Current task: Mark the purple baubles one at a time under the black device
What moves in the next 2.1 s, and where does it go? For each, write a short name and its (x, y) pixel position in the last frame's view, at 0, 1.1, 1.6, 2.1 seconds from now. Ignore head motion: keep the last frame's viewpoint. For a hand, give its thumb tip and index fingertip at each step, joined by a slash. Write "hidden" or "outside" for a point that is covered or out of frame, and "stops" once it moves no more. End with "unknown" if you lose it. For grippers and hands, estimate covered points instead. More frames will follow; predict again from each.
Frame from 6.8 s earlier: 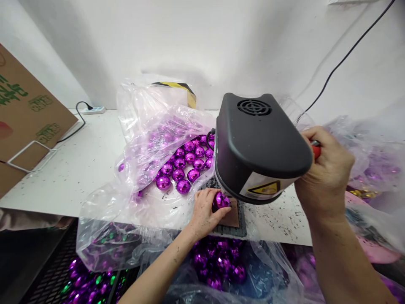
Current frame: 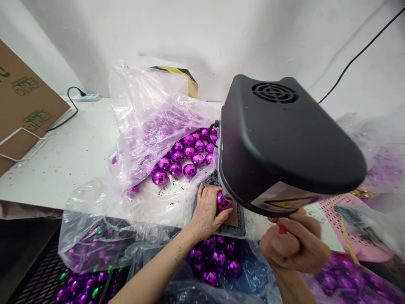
purple bauble: (190, 171) (188, 170) (189, 180) (210, 196)
left hand: (228, 207)/(226, 193) (193, 186)/(203, 177) (180, 170)/(191, 175) (218, 200)/(213, 189)

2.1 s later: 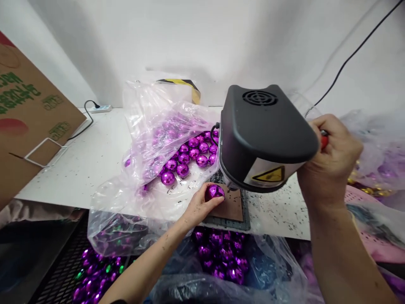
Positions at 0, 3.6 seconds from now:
purple bauble: (183, 171) (201, 188)
left hand: (223, 195)/(218, 187) (199, 182)/(203, 180)
right hand: (305, 125)/(299, 140) (296, 131)/(293, 134)

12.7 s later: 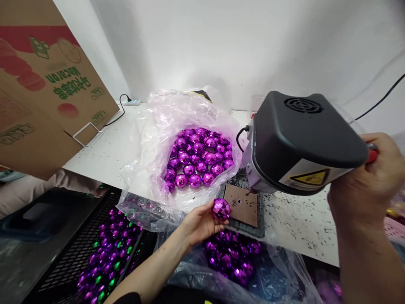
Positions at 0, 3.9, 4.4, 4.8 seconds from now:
purple bauble: (221, 210) (236, 216) hidden hidden
left hand: (215, 199)/(225, 204) (247, 229)/(244, 203) (214, 185)/(218, 178) (218, 177)/(218, 169)

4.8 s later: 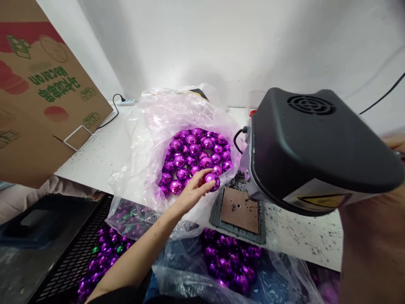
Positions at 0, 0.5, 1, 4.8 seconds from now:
purple bauble: (212, 182) (227, 201) (238, 203) hidden
left hand: (215, 182)/(215, 173) (228, 198)/(230, 193) (242, 209)/(238, 194) (193, 197)/(194, 183)

